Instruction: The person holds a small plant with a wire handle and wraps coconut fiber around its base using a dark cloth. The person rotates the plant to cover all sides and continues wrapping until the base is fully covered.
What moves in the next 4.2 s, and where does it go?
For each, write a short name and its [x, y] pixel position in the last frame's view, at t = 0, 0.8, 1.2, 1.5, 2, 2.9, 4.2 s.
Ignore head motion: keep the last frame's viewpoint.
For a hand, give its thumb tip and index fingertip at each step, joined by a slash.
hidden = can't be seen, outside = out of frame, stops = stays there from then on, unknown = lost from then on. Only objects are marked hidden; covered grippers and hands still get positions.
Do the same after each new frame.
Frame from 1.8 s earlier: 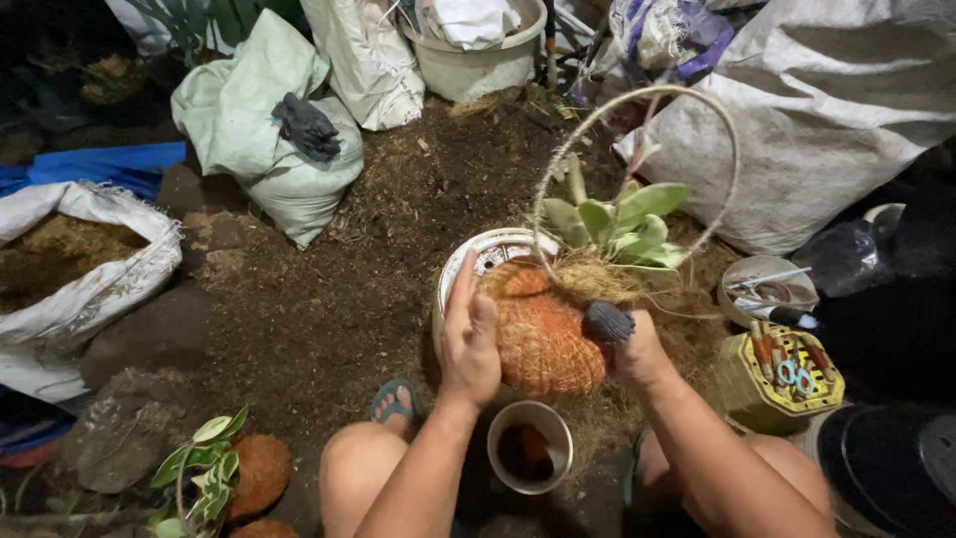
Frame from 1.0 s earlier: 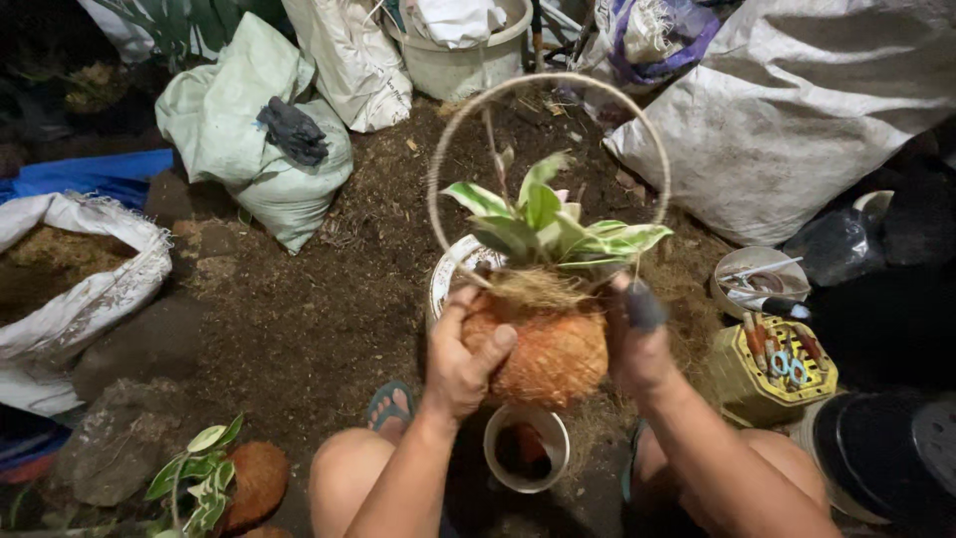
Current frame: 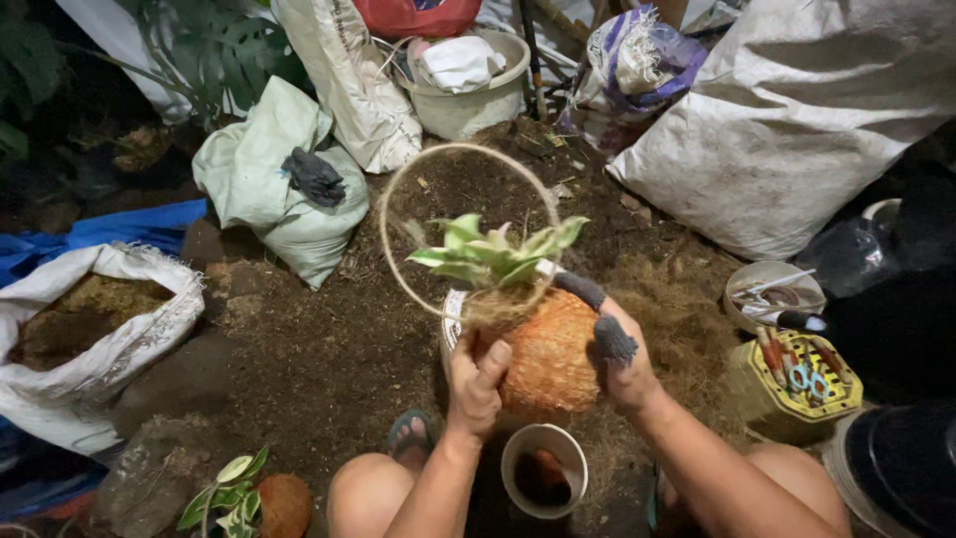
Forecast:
variegated plant in a coconut fiber ball with hoop handle: [535, 332] [561, 351] [554, 345] [557, 325] [543, 324] [555, 326] [559, 347]
left hand: [506, 347]/[495, 299] [548, 356]/[533, 319] [514, 337]/[512, 302] [469, 355]/[471, 315] [449, 318]/[479, 294] [479, 324]/[489, 295] [510, 332]/[503, 296]
right hand: [610, 331]/[573, 291] [614, 283]/[574, 294] [599, 286]/[535, 296] [631, 294]/[563, 294] [604, 341]/[603, 303] [615, 293]/[607, 304] [589, 316]/[574, 311]

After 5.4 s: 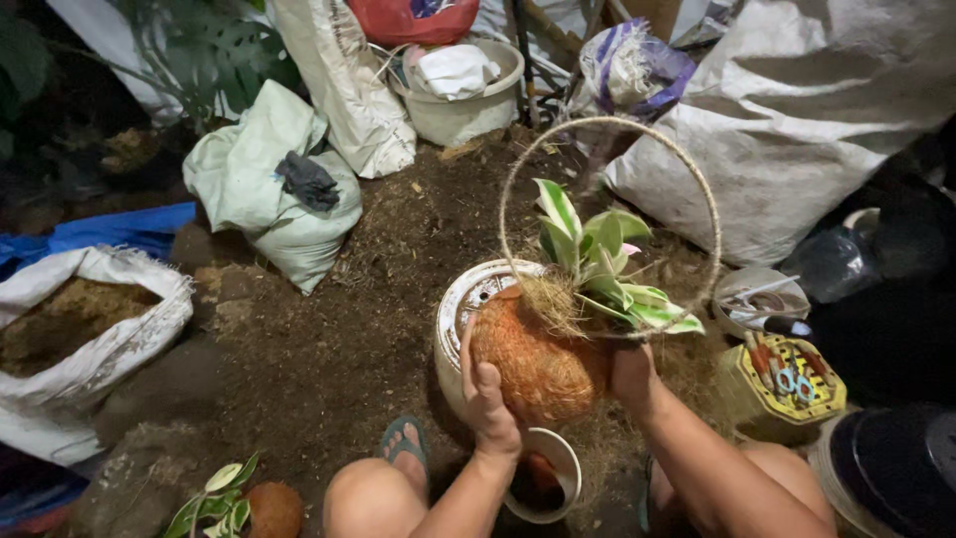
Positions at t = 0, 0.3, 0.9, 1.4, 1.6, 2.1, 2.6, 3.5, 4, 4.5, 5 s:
variegated plant in a coconut fiber ball with hoop handle: [545, 336] [535, 333] [542, 338] [539, 354] [536, 364] [538, 367] [542, 364] [530, 378] [542, 362] [540, 338] [560, 358]
left hand: [481, 361]/[475, 318] [487, 366]/[462, 324] [529, 362]/[482, 311] [533, 360]/[497, 323] [527, 354]/[527, 350] [516, 343]/[500, 329] [540, 366]/[516, 330] [508, 360]/[512, 349] [507, 367]/[505, 329] [472, 334]/[468, 293] [480, 347]/[494, 306]
right hand: [617, 312]/[588, 298] [626, 294]/[599, 299] [586, 324]/[572, 321] [577, 347]/[559, 329] [563, 342]/[549, 322] [551, 348]/[540, 338] [566, 331]/[562, 333] [570, 330]/[545, 312] [589, 305]/[538, 312] [587, 314]/[531, 317] [608, 317]/[574, 292]

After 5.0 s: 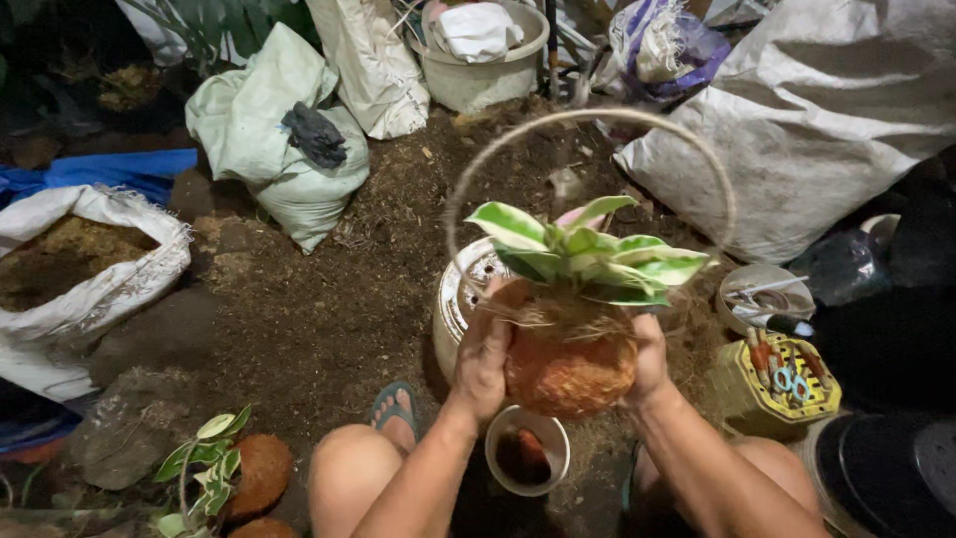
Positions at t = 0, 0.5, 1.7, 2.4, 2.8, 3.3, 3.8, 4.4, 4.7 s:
variegated plant in a coconut fiber ball with hoop handle: [571, 338] [534, 329] [438, 295] [470, 321] [509, 380] [538, 361] [503, 312] [542, 371] [561, 361]
left hand: [490, 319]/[506, 280] [534, 336]/[517, 301] [386, 293]/[413, 267] [453, 324]/[442, 275] [475, 372]/[489, 312] [512, 352]/[502, 286] [507, 305]/[490, 281] [500, 366]/[511, 317] [534, 364]/[533, 315]
right hand: [624, 300]/[590, 272] [626, 293]/[572, 286] [560, 328]/[547, 303] [635, 307]/[620, 293] [626, 242]/[614, 232] [492, 362]/[485, 364] [493, 448]/[480, 437] [592, 271]/[582, 267] [506, 348]/[499, 344]

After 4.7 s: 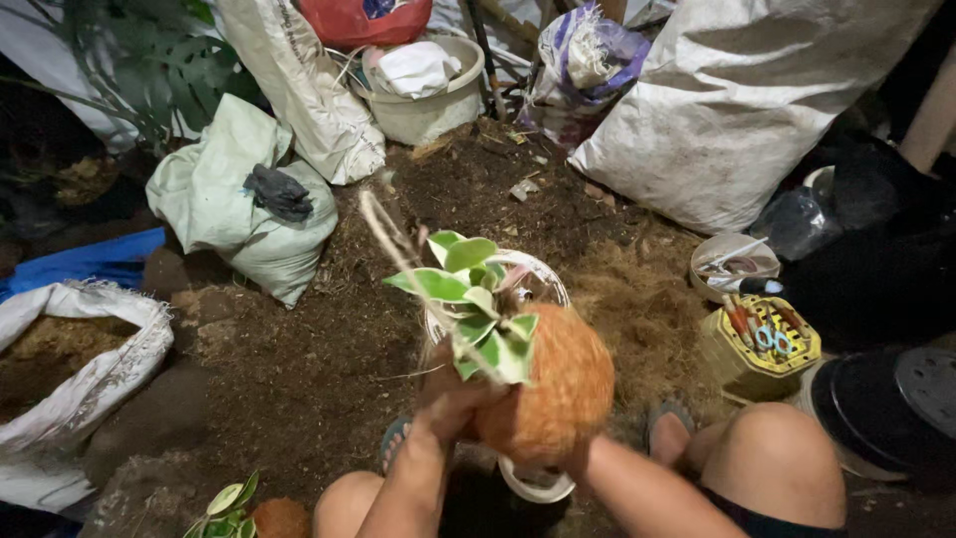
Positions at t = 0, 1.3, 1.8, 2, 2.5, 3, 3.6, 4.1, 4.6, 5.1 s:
variegated plant in a coconut fiber ball with hoop handle: [530, 371] [487, 334] [523, 387] [531, 391] [532, 399] [446, 333] [471, 351] [444, 315] [442, 328] [472, 336]
left hand: [504, 379]/[497, 331] [479, 316]/[472, 298] [488, 377]/[492, 348] [499, 386]/[499, 335] [509, 401]/[502, 328] [391, 358]/[426, 318] [398, 361]/[441, 322] [388, 340]/[422, 299] [388, 348]/[423, 306] [400, 352]/[444, 311]
right hand: [485, 367]/[479, 364] [574, 404]/[548, 396] [597, 291]/[582, 287] [585, 299]/[568, 297] [588, 288]/[574, 290] [525, 458]/[502, 434] [503, 269]/[493, 272] [552, 417]/[535, 399] [479, 419]/[466, 400] [503, 237]/[486, 227]

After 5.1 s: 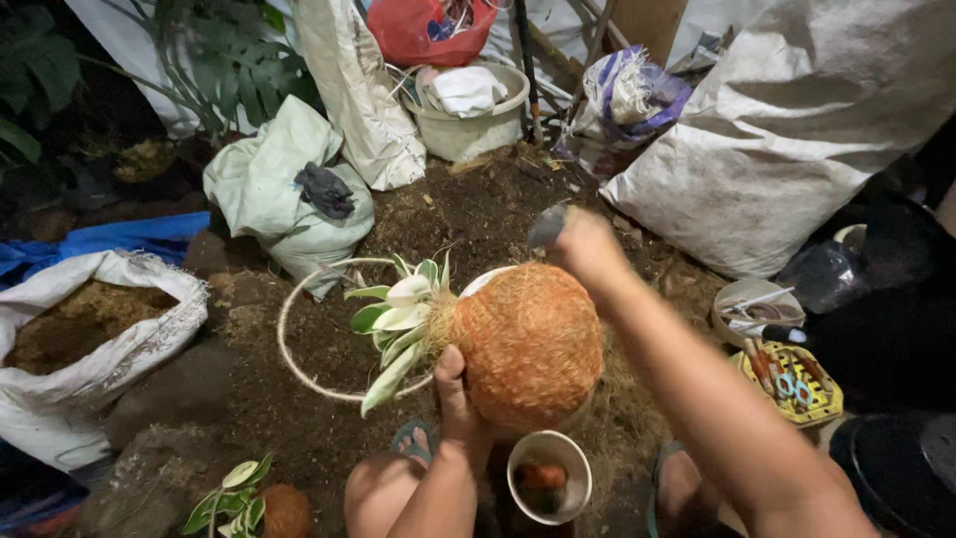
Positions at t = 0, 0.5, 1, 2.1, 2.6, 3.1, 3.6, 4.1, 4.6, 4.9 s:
variegated plant in a coconut fiber ball with hoop handle: [511, 341] [472, 326] [467, 319] [507, 359] [528, 359] [527, 364] [508, 334] [505, 334] [521, 343] [493, 329]
left hand: [443, 348]/[484, 315] [415, 342]/[456, 306] [406, 333]/[448, 300] [441, 375]/[472, 339] [471, 352]/[514, 339] [467, 364]/[512, 328] [469, 350]/[455, 318] [465, 357]/[466, 318] [481, 366]/[467, 325] [469, 356]/[452, 318]
right hand: [549, 250]/[533, 239] [597, 421]/[569, 392] [522, 434]/[525, 430] [559, 249]/[550, 254] [592, 267]/[578, 265] [560, 311]/[550, 314] [600, 376]/[583, 371] [518, 429]/[502, 414] [557, 249]/[541, 241] [509, 441]/[496, 416]

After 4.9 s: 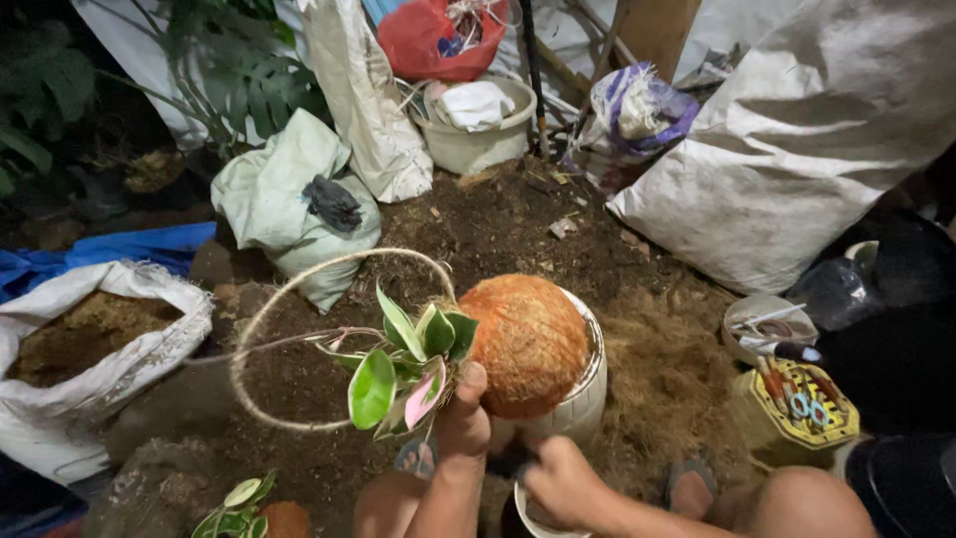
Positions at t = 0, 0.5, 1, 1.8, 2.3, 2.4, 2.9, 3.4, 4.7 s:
variegated plant in a coconut fiber ball with hoop handle: [500, 347] [525, 362] [517, 354] [527, 362] [515, 357] [516, 358] [488, 353] [507, 359] [490, 366]
left hand: [476, 374]/[459, 335] [500, 380]/[488, 367] [493, 388]/[507, 371] [517, 385]/[510, 367] [497, 363]/[483, 343] [502, 365]/[485, 345] [426, 347]/[464, 323] [452, 342]/[488, 323] [430, 330]/[474, 319]
right hand: [514, 460]/[501, 434] [553, 296]/[540, 293] [601, 379]/[590, 373] [609, 320]/[591, 311] [535, 516]/[532, 496] [566, 480]/[552, 456] [553, 475]/[540, 459] [581, 307]/[571, 304] [579, 527]/[569, 508]

